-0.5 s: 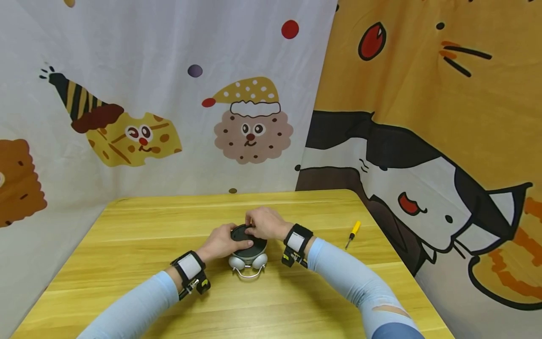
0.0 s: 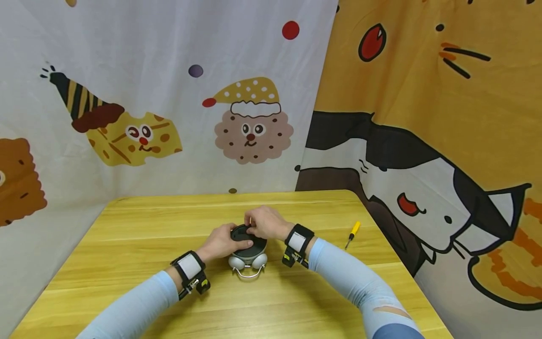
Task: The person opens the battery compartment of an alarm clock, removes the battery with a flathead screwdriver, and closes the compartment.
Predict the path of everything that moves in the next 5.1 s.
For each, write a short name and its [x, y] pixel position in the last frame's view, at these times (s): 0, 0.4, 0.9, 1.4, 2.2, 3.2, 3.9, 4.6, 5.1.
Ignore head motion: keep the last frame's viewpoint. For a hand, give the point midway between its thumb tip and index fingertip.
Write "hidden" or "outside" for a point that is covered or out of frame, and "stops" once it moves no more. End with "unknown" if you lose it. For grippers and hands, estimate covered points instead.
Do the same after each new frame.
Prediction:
black battery cover: [244, 231] [244, 230] [245, 229] [246, 228] [248, 226] [254, 222] [258, 221] [263, 218] [270, 218]
right hand: [249, 230] [249, 229] [250, 229] [251, 228] [253, 226] [258, 222] [262, 221] [269, 219] [275, 218]

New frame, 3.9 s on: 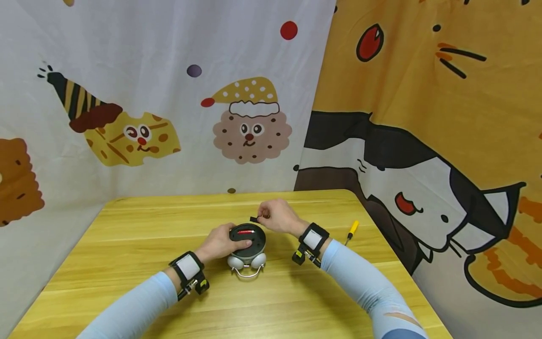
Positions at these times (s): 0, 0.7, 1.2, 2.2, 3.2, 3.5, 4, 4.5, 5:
black battery cover: [257, 220] [262, 218] [268, 218] [279, 219] [284, 222] [286, 223] [289, 225] stops
right hand: [260, 220] [267, 218] [274, 218] [284, 218] [288, 222] [291, 222] [294, 225] stops

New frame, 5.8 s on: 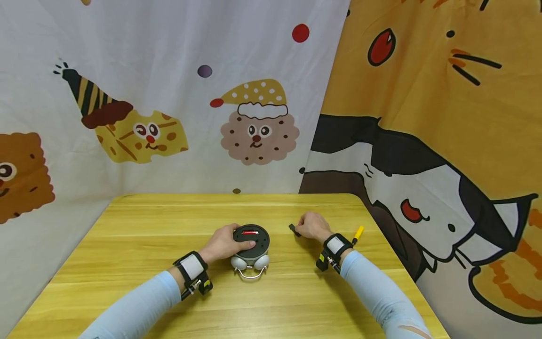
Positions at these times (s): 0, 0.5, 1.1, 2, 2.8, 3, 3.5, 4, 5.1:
right hand: [302, 231] [301, 231] [305, 227] [327, 220] [348, 224] [351, 228] [358, 230] stops

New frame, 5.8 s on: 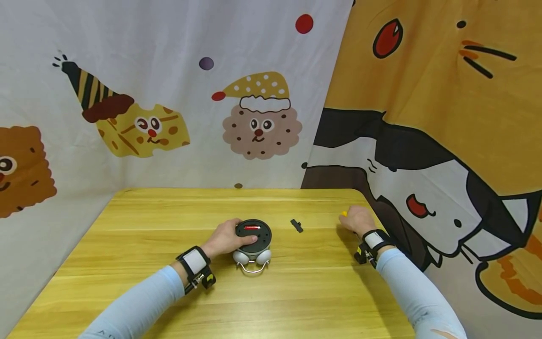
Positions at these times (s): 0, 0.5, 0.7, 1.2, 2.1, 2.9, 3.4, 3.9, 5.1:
yellow-handled screwdriver: [349, 218] [343, 208] [339, 207] [335, 198] [318, 201] [308, 205] [297, 208] [289, 209] [275, 213]
right hand: [349, 222] [338, 210] [332, 206] [328, 195] [321, 186] [320, 187] [308, 191] [299, 194] [277, 204]

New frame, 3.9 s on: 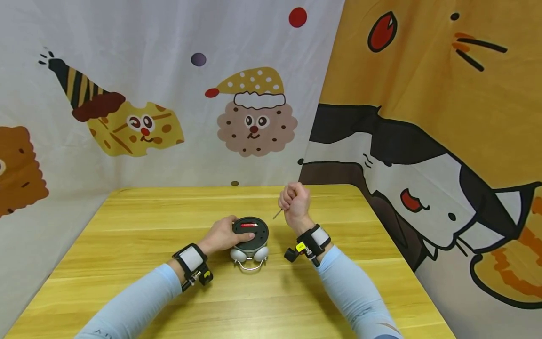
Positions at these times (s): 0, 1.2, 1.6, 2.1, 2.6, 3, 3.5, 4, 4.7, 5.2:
yellow-handled screwdriver: [285, 206] [271, 211] [271, 211] [266, 211] [271, 211] [272, 212] [264, 213] [276, 216] [271, 213] [270, 212]
right hand: [295, 191] [273, 202] [272, 202] [266, 203] [274, 199] [280, 200] [263, 206] [289, 202] [283, 201] [277, 199]

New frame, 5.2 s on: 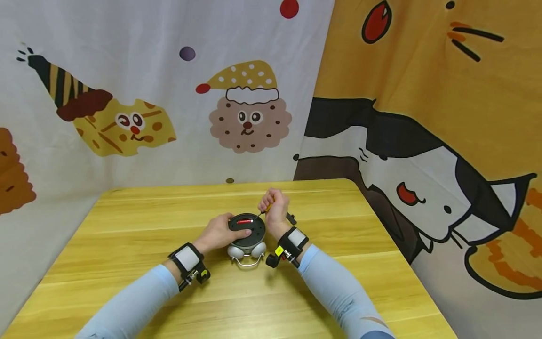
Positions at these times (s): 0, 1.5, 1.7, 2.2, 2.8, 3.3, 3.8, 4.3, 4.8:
yellow-handled screwdriver: [265, 210] [269, 209] [270, 208] [270, 207] [277, 202] [286, 202] [288, 202] [296, 202] [302, 201]
right hand: [272, 196] [283, 195] [283, 195] [283, 192] [288, 187] [293, 184] [294, 183] [298, 185] [302, 186]

